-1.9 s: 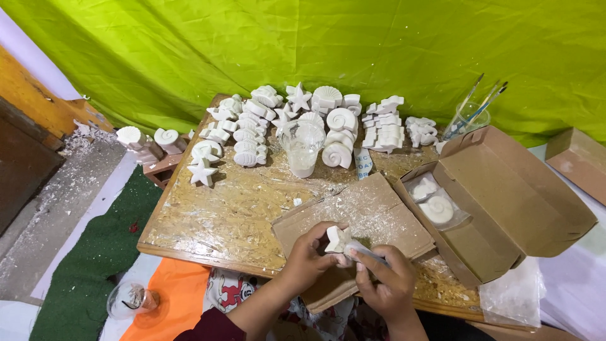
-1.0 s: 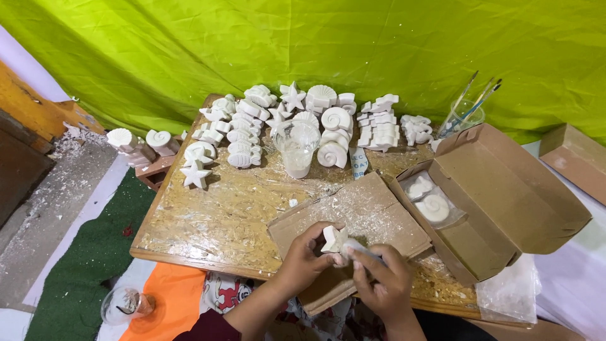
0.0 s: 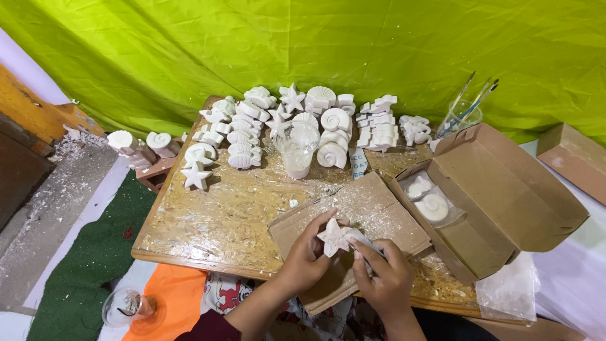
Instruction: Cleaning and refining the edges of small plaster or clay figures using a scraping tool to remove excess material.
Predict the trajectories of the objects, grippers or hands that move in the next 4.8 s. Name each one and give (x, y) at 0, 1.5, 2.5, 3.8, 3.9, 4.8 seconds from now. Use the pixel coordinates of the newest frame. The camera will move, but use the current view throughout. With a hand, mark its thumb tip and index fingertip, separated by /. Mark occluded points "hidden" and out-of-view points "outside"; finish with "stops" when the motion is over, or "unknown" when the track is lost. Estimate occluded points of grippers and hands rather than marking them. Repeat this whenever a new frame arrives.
white plaster starfish: (333, 238) (333, 241) (332, 242) (340, 254) (343, 254) (337, 243)
left hand: (342, 250)/(337, 208) (334, 253)/(341, 221) (336, 252)/(340, 221) (341, 267)/(353, 226) (346, 266)/(356, 230) (340, 260)/(340, 220)

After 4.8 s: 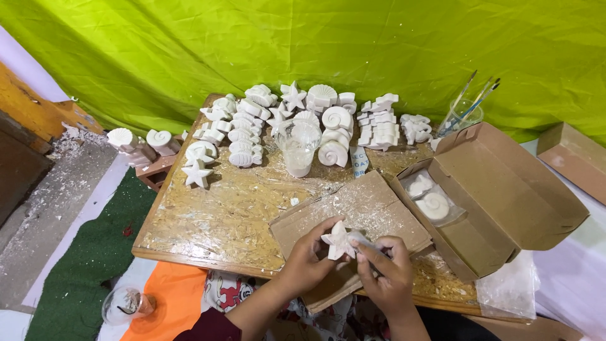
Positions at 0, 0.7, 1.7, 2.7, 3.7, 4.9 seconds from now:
white plaster starfish: (339, 242) (340, 239) (331, 229) (333, 229) (339, 231) (346, 235)
left hand: (342, 258)/(342, 218) (346, 258)/(345, 221) (340, 246)/(328, 217) (341, 247)/(332, 217) (343, 249)/(340, 227) (351, 255)/(349, 230)

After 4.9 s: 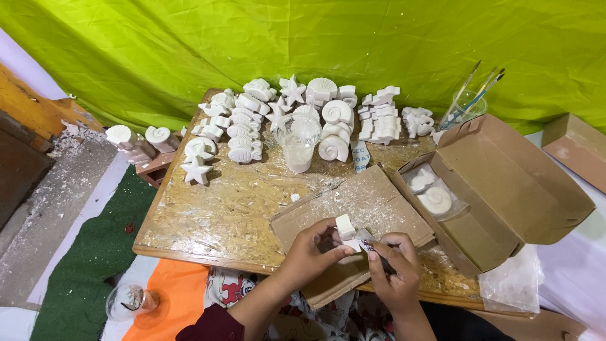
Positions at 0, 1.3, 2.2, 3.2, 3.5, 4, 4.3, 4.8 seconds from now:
white plaster starfish: (347, 231) (345, 232) (332, 226) (338, 230) (342, 233) (347, 238) (346, 237) (338, 231)
left hand: (352, 251)/(350, 226) (349, 249)/(347, 221) (328, 238)/(333, 221) (335, 242)/(340, 225) (342, 246)/(345, 222) (343, 250)/(350, 227) (341, 252)/(350, 228) (340, 245)/(342, 217)

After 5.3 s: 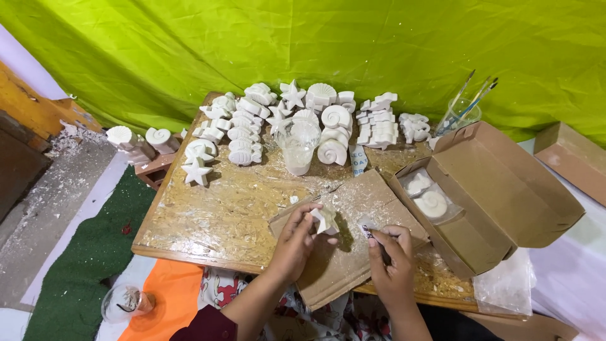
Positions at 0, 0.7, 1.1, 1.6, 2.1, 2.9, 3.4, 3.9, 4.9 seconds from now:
white plaster starfish: (324, 221) (322, 230) (324, 229) (312, 225) (312, 220) (316, 222) (318, 223) (323, 226) (327, 220)
left hand: (312, 219)/(321, 211) (307, 217)/(321, 223) (319, 224)/(321, 224) (326, 232)/(315, 205) (314, 225)/(310, 199) (322, 225)/(319, 206) (319, 224)/(321, 204) (325, 229)/(326, 204) (321, 226)/(321, 202)

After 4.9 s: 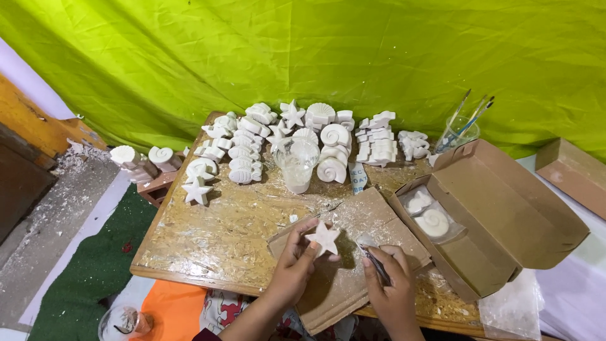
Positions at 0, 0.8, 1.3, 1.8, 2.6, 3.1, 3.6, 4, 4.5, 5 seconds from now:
white plaster starfish: (325, 240) (331, 245) (330, 245) (331, 247) (334, 250) (335, 251) (335, 251) (339, 260) (339, 261) (335, 254)
small grey scraping tool: (372, 258) (352, 255) (350, 258) (354, 256) (359, 254) (361, 255) (361, 255) (360, 250) (360, 251) (356, 255)
left hand: (318, 246)/(319, 222) (325, 251)/(324, 244) (324, 251)/(324, 243) (324, 251)/(326, 243) (325, 252)/(326, 246) (325, 253)/(328, 246) (328, 256)/(330, 245) (333, 263)/(339, 237) (335, 265)/(341, 239) (329, 257)/(335, 233)
right hand: (365, 263)/(365, 246) (349, 272)/(344, 252) (346, 273)/(337, 256) (348, 270)/(342, 253) (354, 268)/(350, 250) (355, 269)/(350, 252) (355, 270)/(351, 252) (357, 268)/(352, 249) (357, 269)/(352, 251) (354, 272)/(346, 253)

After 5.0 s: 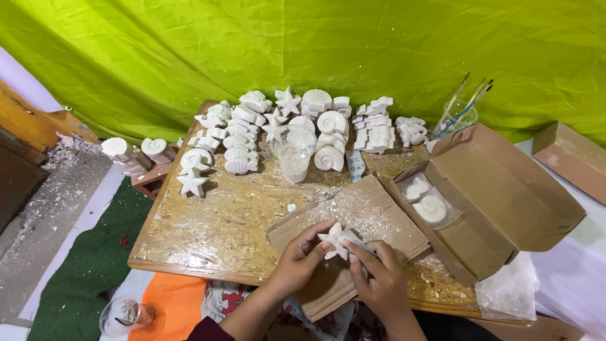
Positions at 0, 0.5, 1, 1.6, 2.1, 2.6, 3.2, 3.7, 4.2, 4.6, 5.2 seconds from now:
small grey scraping tool: (357, 242) (357, 244) (354, 245) (354, 251) (354, 248) (359, 246) (357, 255) (355, 255) (359, 255) (358, 257) (363, 257)

